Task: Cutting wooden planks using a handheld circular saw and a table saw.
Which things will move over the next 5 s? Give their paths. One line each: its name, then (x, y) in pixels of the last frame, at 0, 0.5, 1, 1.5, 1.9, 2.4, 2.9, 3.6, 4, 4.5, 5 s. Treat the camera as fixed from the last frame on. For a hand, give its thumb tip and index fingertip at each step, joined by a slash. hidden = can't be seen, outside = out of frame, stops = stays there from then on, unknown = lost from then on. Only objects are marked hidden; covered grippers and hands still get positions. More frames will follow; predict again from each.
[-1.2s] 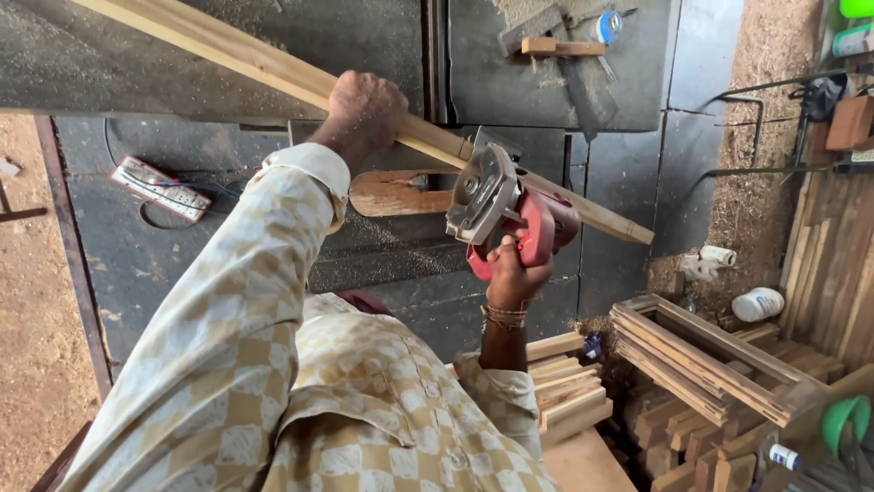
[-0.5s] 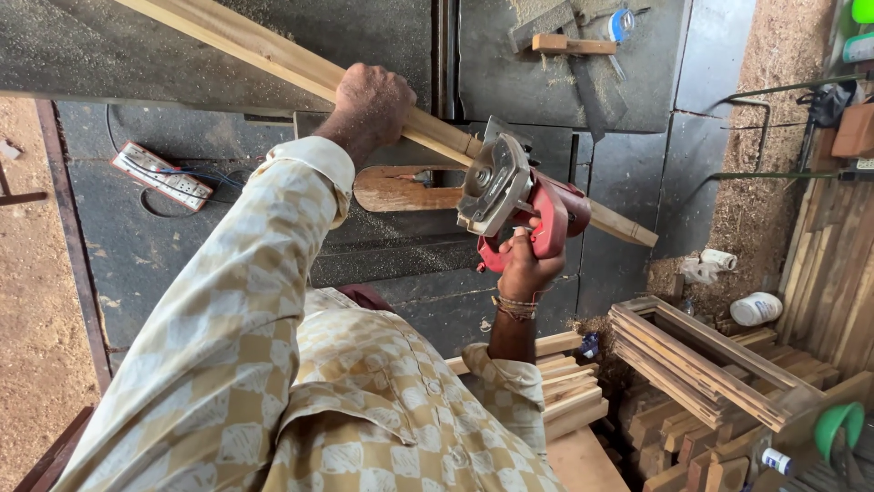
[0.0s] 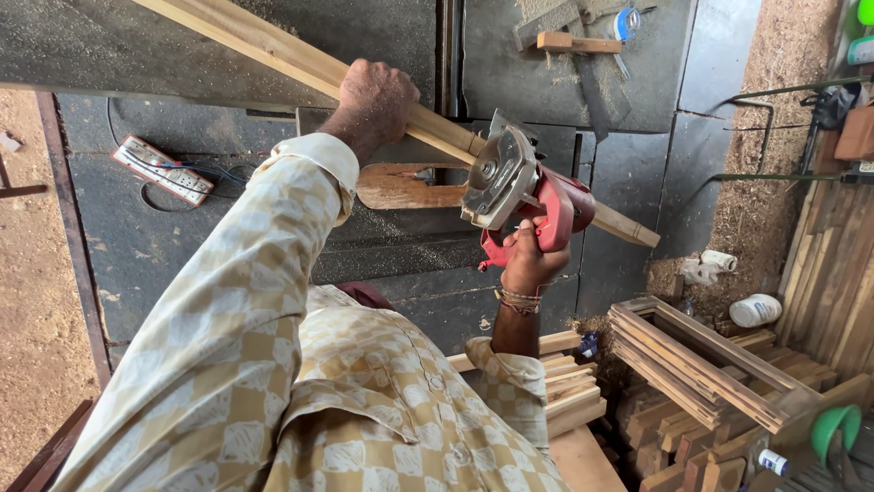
red handheld circular saw: (526, 195) (529, 184) (553, 121) (647, 279) (609, 362) (540, 357) (406, 244) (357, 202) (357, 195) (358, 183) (351, 171)
long light wooden plank: (392, 111) (391, 109) (393, 105) (383, 115) (380, 99) (459, 177) (462, 177) (438, 162) (431, 158) (432, 161) (438, 163)
left hand: (398, 120)/(397, 105) (396, 122)/(400, 108) (392, 128)/(406, 98) (413, 122)/(367, 126) (320, 51)/outside (325, 161)/(325, 103) (253, 154)/(247, 125) (249, 146)/(253, 114) stops
right hand: (526, 222)/(536, 218) (530, 209)/(542, 198) (557, 152)/(571, 145) (652, 296)/(669, 290) (617, 372)/(624, 355) (543, 367)/(562, 360) (411, 279)/(427, 261) (362, 229)/(370, 221) (362, 224)/(369, 215) (365, 214)/(371, 208) (361, 201)/(366, 203)

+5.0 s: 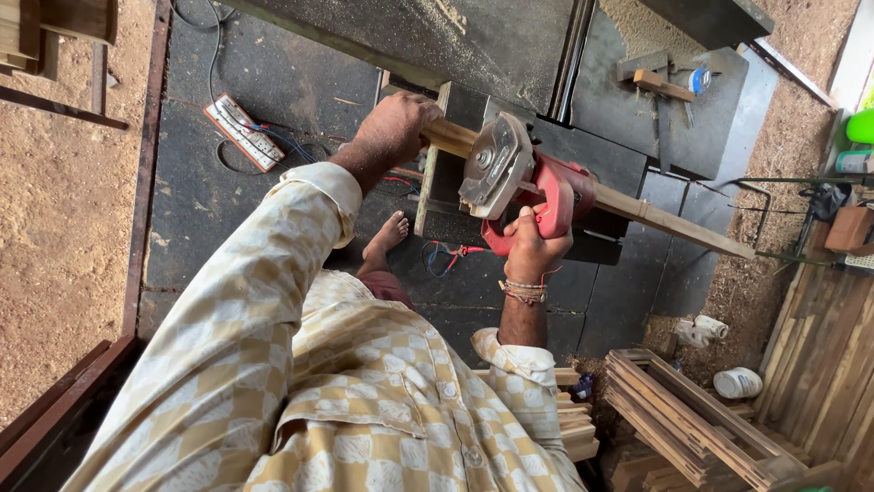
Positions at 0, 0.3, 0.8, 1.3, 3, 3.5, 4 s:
red handheld circular saw: (526, 182) (527, 176) (542, 119) (514, 204) (591, 172) (686, 334) hidden
long light wooden plank: (587, 190) (590, 192) (586, 188) (577, 183) (540, 170) (563, 214) (545, 236)
left hand: (422, 145)/(433, 119) (423, 145)/(433, 118) (422, 143)/(433, 121) (420, 139)/(432, 115) (366, 124)/(372, 100) (399, 192)/(401, 135) (525, 249)/(539, 224)
right hand: (526, 208)/(531, 210) (526, 203)/(538, 193) (544, 146)/(556, 135) (511, 237)/(520, 232) (603, 204)/(613, 180) (692, 365)/(697, 358) unknown

